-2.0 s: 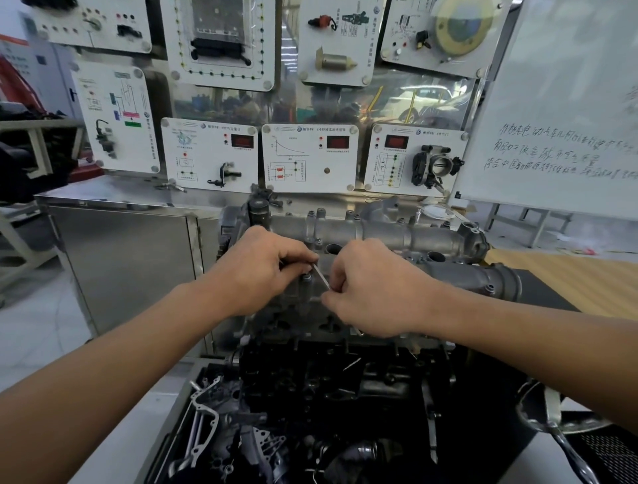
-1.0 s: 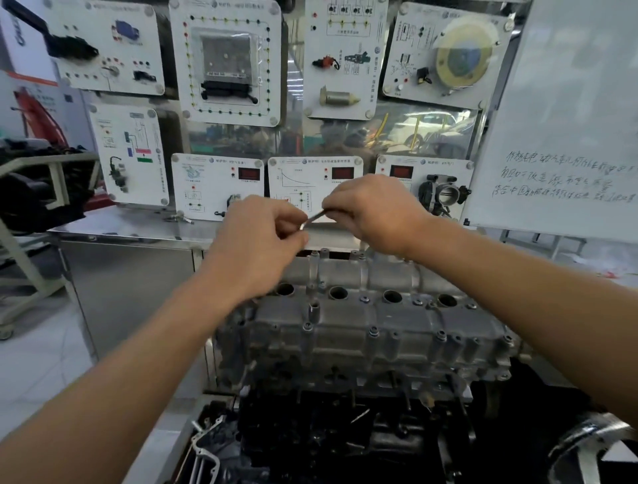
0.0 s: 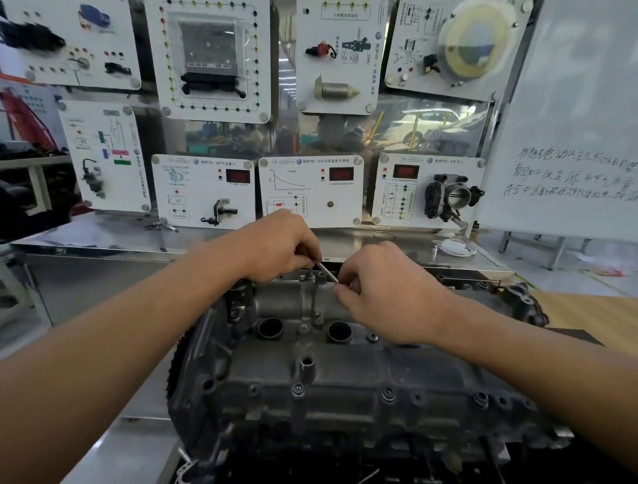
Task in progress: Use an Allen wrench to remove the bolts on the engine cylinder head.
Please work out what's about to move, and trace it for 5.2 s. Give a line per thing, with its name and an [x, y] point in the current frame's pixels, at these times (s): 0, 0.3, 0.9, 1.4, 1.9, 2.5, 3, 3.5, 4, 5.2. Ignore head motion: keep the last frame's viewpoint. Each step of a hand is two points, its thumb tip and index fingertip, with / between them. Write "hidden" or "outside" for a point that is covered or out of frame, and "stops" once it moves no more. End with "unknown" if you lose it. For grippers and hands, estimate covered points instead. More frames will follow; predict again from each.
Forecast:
silver L-shaped Allen wrench: [328, 273] [327, 278] [335, 279] [349, 248] [317, 247] [310, 213] [367, 252] [354, 259] [353, 262] [407, 294]
left hand: [312, 263]/[323, 259] [312, 264]/[321, 261] [326, 273]/[323, 269] [332, 255]/[324, 262] [316, 255]/[310, 264] [318, 205]/[306, 219] [360, 250]/[358, 259] [346, 259]/[349, 264] [344, 263]/[346, 268] [384, 286]/[379, 266]
right hand: [334, 278]/[357, 299] [330, 288]/[351, 303] [348, 297]/[356, 294] [398, 256]/[397, 257] [322, 256]/[307, 245] [307, 220]/[305, 228] [371, 255]/[370, 256] [365, 260]/[360, 263] [362, 262]/[358, 264] [394, 259]/[390, 267]

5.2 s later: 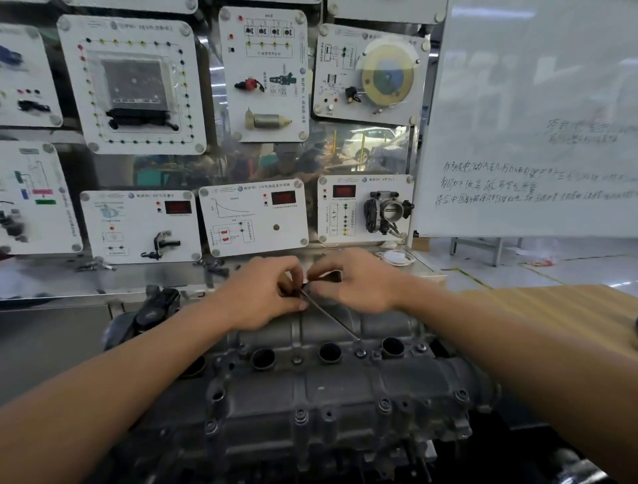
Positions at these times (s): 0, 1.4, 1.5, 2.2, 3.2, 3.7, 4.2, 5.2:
silver L-shaped Allen wrench: [327, 313] [326, 283] [326, 283] [373, 299] [347, 309] [335, 299] [334, 297] [345, 298]
left hand: [307, 308]/[299, 290] [308, 279]/[307, 284] [307, 276]/[308, 277] [355, 283]/[361, 286] [348, 282]/[360, 283] stops
right hand: [310, 282]/[310, 289] [349, 289]/[351, 290] [348, 290]/[351, 291] [375, 303]/[387, 316] [330, 326]/[349, 341] [300, 320]/[316, 335] [295, 326]/[313, 341] [310, 330]/[326, 340]

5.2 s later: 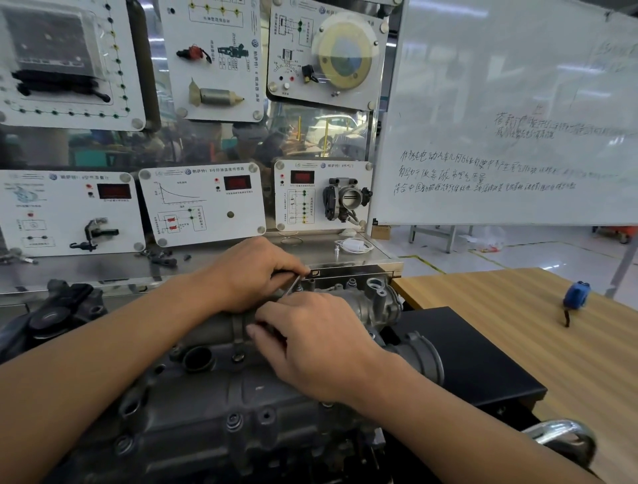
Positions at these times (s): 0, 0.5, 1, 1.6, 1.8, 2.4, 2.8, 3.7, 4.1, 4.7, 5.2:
silver L-shaped Allen wrench: [291, 287] [295, 295] [295, 297] [335, 285] [332, 272] [304, 251] [329, 218] [341, 275] [342, 279] [386, 267] [378, 241]
left hand: [294, 274]/[310, 270] [291, 275]/[308, 267] [291, 282]/[309, 269] [309, 275]/[316, 272] [309, 270]/[317, 263] [308, 267]/[316, 260] [326, 232]/[330, 212] [360, 272]/[365, 266] [357, 272]/[356, 266] [364, 272]/[362, 275] [382, 201]/[375, 225]
right hand: [247, 324]/[267, 333] [270, 334]/[280, 337] [275, 339]/[286, 344] [352, 292]/[330, 266] [355, 273]/[345, 267] [303, 245]/[304, 248] [337, 208]/[339, 208] [306, 300]/[306, 300] [319, 300]/[320, 309] [419, 265]/[416, 273] [375, 247]/[377, 247]

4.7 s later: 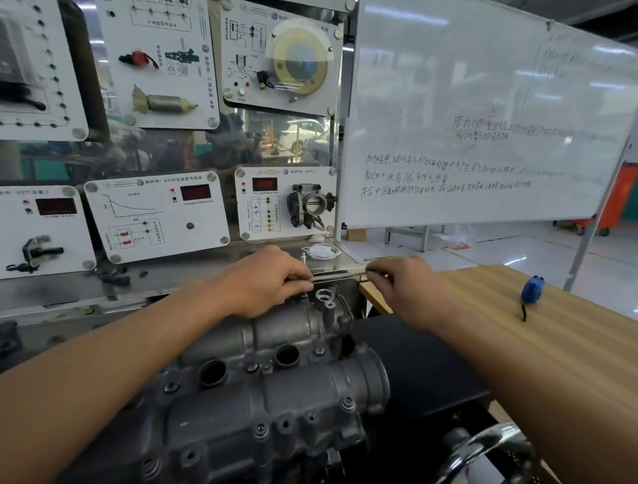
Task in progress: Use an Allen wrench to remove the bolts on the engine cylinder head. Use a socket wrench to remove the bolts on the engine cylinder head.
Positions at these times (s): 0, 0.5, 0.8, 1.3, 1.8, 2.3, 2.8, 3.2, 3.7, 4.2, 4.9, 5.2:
silver L-shaped Allen wrench: [337, 276] [315, 253] [410, 295] outside outside outside hidden hidden hidden hidden hidden hidden
chrome socket extension bar with bit: hidden hidden hidden outside outside outside [458, 261] [60, 290] [168, 259] [167, 293] [150, 309] [154, 320]
left hand: [313, 284]/[313, 287] [315, 212]/[310, 237] [390, 273]/[382, 310] outside outside outside [498, 288]/[478, 270] [69, 321]/[95, 311] [162, 281]/[164, 286] [169, 311]/[176, 312] [168, 350]/[157, 330] [180, 361]/[163, 360]
right hand: [371, 273]/[369, 280] [315, 259]/[319, 259] [431, 312]/[436, 318] outside outside outside [468, 192]/[490, 253] [4, 246]/[48, 280] [134, 219]/[147, 232] [142, 244]/[129, 239] [127, 289]/[134, 283] [129, 289]/[133, 297]

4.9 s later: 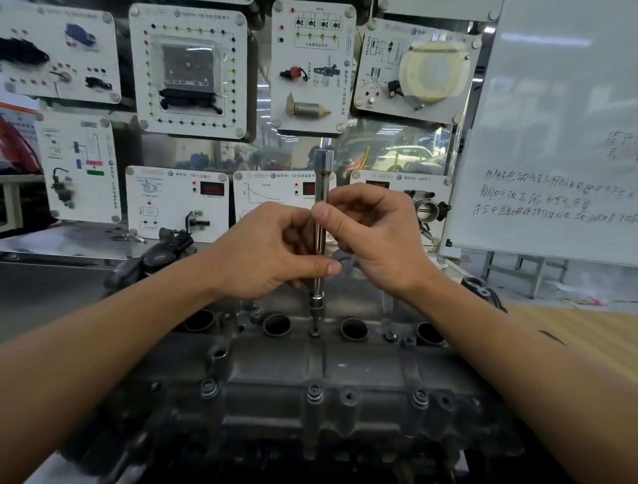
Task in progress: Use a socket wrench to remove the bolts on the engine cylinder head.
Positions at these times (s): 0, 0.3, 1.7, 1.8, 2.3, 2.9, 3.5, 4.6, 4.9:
left hand: [341, 269]/[330, 253] [349, 282]/[343, 271] [355, 273]/[354, 252] [340, 264]/[355, 255] [346, 260]/[352, 244] [333, 264]/[344, 254] [349, 272]/[342, 252] [334, 273]/[345, 264] [350, 274]/[350, 256]
right hand: [316, 210]/[324, 205] [320, 209]/[322, 216] [307, 213]/[322, 225] [319, 205]/[325, 228] [320, 212]/[317, 220] [323, 211]/[311, 214] [305, 226]/[306, 225] [319, 218]/[313, 224] [311, 222]/[313, 225]

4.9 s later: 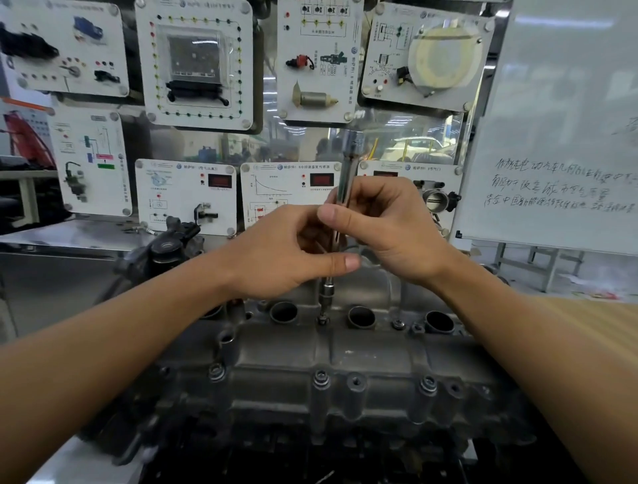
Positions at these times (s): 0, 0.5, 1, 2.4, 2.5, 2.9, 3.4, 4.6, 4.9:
chrome socket extension bar with bit: [339, 224] [342, 224] [329, 222] [345, 220] [338, 221] [331, 221] [332, 221] [336, 220] [394, 186]
left hand: [357, 260]/[356, 242] [343, 262]/[353, 251] [359, 259]/[349, 245] [351, 269]/[354, 251] [362, 275]/[349, 247] [348, 272]/[346, 245] [348, 272]/[318, 264] [348, 263]/[330, 244] [405, 243]/[393, 219]
right hand: [317, 207]/[320, 210] [327, 209]/[330, 207] [321, 219]/[318, 208] [336, 225]/[333, 221] [333, 228]/[327, 225] [328, 229]/[320, 225] [319, 235]/[320, 230] [338, 172]/[324, 212] [396, 144]/[387, 187]

